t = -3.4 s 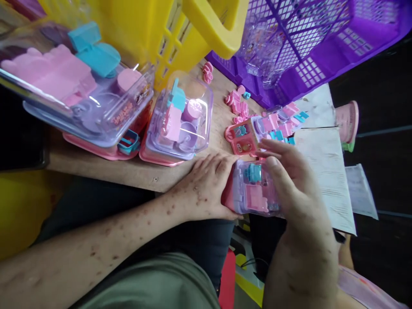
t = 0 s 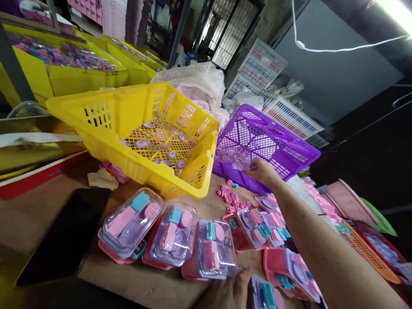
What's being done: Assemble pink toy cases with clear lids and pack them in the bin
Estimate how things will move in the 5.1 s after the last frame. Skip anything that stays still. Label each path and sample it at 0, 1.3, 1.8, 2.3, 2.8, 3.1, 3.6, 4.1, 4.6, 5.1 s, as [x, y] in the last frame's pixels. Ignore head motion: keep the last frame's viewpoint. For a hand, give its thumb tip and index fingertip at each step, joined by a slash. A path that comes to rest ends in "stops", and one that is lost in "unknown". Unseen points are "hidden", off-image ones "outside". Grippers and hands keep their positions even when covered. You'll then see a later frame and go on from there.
pink toy case with clear lid: [265, 294] hidden hidden outside outside outside outside outside outside outside

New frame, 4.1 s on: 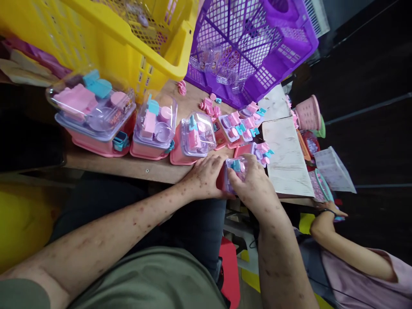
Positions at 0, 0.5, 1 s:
right hand: [230, 170]/[238, 157] [228, 146]/[224, 151] [226, 145]/[224, 150]

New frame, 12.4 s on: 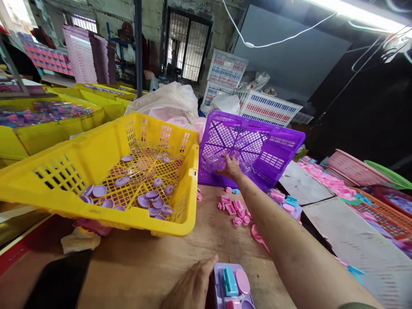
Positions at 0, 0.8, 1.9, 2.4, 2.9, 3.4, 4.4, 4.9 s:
pink toy case with purple top: [232, 288] outside hidden hidden outside outside outside outside
clear plastic lid: [219, 163] [246, 175] hidden hidden hidden [250, 308] [227, 301] [223, 298]
left hand: [214, 308]/[216, 260] outside/[216, 258] unknown
right hand: [216, 162]/[221, 157] [249, 169]/[247, 156] unknown

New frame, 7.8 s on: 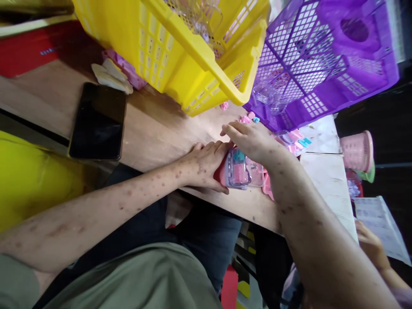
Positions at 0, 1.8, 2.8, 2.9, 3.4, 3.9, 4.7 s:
pink toy case with purple top: [234, 169] [182, 136] stops
clear plastic lid: [245, 169] [187, 128] stops
pink toy case with purple top: hidden [274, 164] [257, 164] [251, 167] [340, 214] [251, 177] [245, 169]
clear plastic lid: hidden hidden [280, 85] [293, 82] [396, 233] [311, 194] [281, 163]
left hand: [225, 192]/[234, 147] [213, 199]/[231, 195] [243, 180]/[253, 141] [236, 183]/[247, 144] [325, 259]/outside [248, 207]/[255, 140] [239, 191]/[246, 148]

